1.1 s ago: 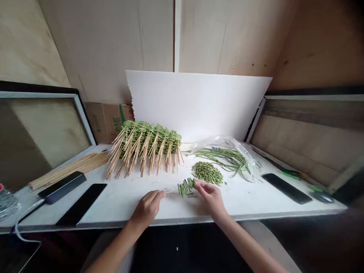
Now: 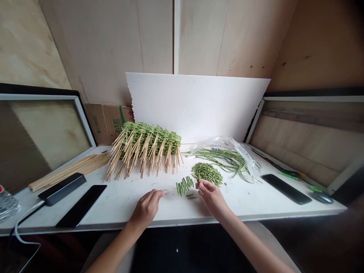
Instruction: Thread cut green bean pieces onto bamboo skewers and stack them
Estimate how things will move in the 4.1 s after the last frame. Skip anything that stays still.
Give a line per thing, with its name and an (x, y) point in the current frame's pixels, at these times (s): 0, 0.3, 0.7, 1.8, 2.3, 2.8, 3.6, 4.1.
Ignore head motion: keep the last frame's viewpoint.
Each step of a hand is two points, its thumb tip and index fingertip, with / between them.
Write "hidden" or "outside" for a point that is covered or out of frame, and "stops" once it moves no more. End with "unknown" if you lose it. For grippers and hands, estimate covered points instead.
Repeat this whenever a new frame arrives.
bamboo skewer full of green bean pieces: (183, 187) (183, 187) (183, 187) (183, 189) (183, 190) (184, 180) (128, 128) (128, 122)
left hand: (159, 194)/(164, 196) (159, 195)/(165, 195) (159, 195)/(165, 195) (157, 196)/(165, 196) (159, 197)/(166, 197) (153, 193)/(161, 191) (118, 144)/(120, 145) (123, 133)/(121, 133)
right hand: (200, 184)/(198, 182) (199, 184)/(197, 183) (198, 184)/(197, 183) (197, 185)/(196, 186) (195, 185)/(195, 189) (206, 178)/(207, 183) (210, 190)/(206, 185) (209, 194)/(204, 194)

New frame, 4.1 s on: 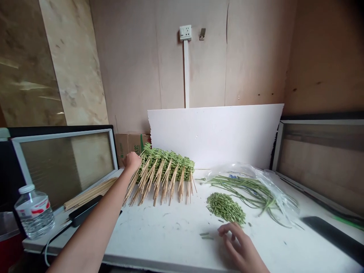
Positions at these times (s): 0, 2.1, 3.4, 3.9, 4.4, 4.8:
thin bamboo skewer: hidden hidden (107, 164) (128, 169) (155, 191) (179, 210)
right hand: (226, 236)/(220, 235) (222, 231)/(222, 230) (225, 219)/(226, 223) (220, 218)/(223, 218) (231, 214)/(233, 215) (208, 230)/(205, 232)

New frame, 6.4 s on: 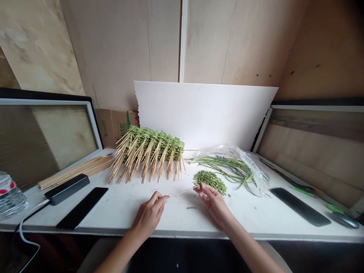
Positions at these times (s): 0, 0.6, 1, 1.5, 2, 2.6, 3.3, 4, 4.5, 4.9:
thin bamboo skewer: (179, 194) (179, 195) (179, 196) (178, 195) (178, 195) (177, 195) (177, 196) (177, 195) (179, 200) (180, 203)
short green bean piece: (197, 188) (197, 189) (197, 190) (199, 189) (198, 189) (197, 191) (197, 189) (196, 188) (189, 195) (185, 199)
left hand: (163, 202)/(169, 198) (162, 203)/(169, 198) (160, 204)/(170, 199) (164, 201)/(166, 201) (160, 201)/(164, 204) (157, 203)/(163, 207) (152, 206)/(163, 205) (158, 202)/(163, 203) (158, 208)/(165, 210) (161, 211)/(166, 216)
right hand: (204, 184)/(199, 186) (203, 187)/(199, 187) (202, 188)/(199, 189) (205, 185)/(202, 187) (203, 186)/(200, 188) (201, 189)/(199, 191) (201, 188)/(198, 189) (201, 187)/(199, 189) (192, 197)/(191, 198) (189, 202)/(187, 200)

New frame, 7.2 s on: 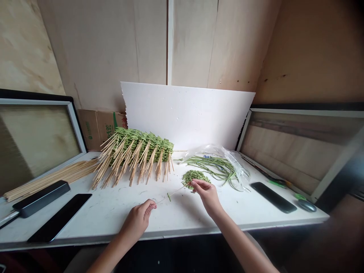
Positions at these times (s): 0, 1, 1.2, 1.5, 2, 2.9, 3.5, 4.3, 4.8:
thin bamboo skewer: (169, 196) (170, 197) (170, 198) (171, 195) (171, 196) (169, 194) (165, 187) (167, 189) (168, 194)
short green bean piece: (169, 197) (169, 199) (169, 199) (170, 195) (172, 196) (169, 194) (164, 189) (167, 190) (167, 195)
short green bean piece: (191, 185) (190, 185) (189, 185) (189, 185) (184, 189) (171, 192) (166, 187) (168, 190) (169, 194)
long green bean: hidden hidden hidden hidden hidden hidden hidden (217, 174) (219, 157)
left hand: (153, 205)/(155, 210) (153, 207)/(155, 211) (152, 207)/(155, 211) (153, 204)/(154, 204) (151, 207)/(156, 210) (151, 206)/(154, 207) (149, 201)/(150, 204) stops
right hand: (192, 182)/(191, 181) (193, 183)/(189, 184) (191, 184)/(189, 185) (193, 182)/(191, 183) (184, 189)/(184, 193) (175, 197)/(175, 195) (231, 180)/(221, 178) (228, 176)/(222, 175) (224, 149)/(220, 149)

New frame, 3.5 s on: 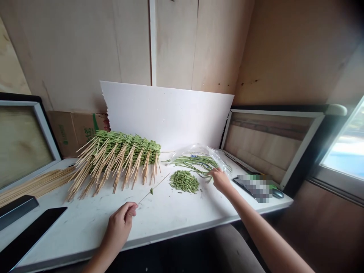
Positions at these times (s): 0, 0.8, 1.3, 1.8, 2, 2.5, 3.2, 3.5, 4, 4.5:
thin bamboo skewer: (151, 190) (155, 192) (156, 197) (113, 217) stops
short green bean piece: (151, 192) (153, 193) (154, 198) (136, 208) (136, 208) hidden hidden hidden hidden hidden
short green bean piece: (152, 190) (155, 192) (156, 197) (138, 207) (138, 207) hidden hidden hidden hidden hidden
long green bean: hidden (203, 172) (204, 156) (188, 161) (165, 167) (148, 192) (137, 195) (139, 198) (137, 200) (138, 201)
left hand: (135, 206)/(136, 209) (136, 208)/(137, 210) (135, 206)/(137, 209) (116, 209)/(118, 211) (133, 196)/(135, 190) (146, 192)/(150, 192) (140, 194)/(147, 195) (152, 198)/(155, 200) (146, 205)/(154, 213) (148, 199)/(152, 195)
right hand: (215, 177)/(207, 175) (213, 173)/(208, 172) (208, 148)/(204, 148) (190, 153)/(190, 157) (173, 167)/(174, 167) (155, 192)/(157, 190) (158, 195)/(156, 195) (157, 197)/(152, 197) (157, 199)/(155, 207) (164, 197)/(167, 200)

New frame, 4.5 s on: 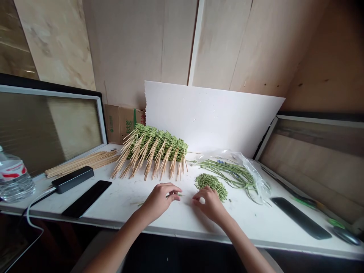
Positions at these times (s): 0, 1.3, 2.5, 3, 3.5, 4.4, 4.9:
long green bean: (169, 194) (174, 200) (164, 196) (180, 194) (182, 202) (177, 199) (178, 202)
left hand: (179, 195)/(183, 193) (184, 201)/(185, 210) (181, 197)/(187, 192) (181, 196)/(184, 195) (180, 202)/(189, 208) (185, 201)/(187, 200) (184, 204)/(187, 202)
right hand: (192, 198)/(194, 201) (191, 199)/(187, 203) (194, 191)/(195, 201) (191, 195)/(190, 194) (189, 200)/(188, 206) (198, 189)/(199, 201) (200, 189)/(194, 191)

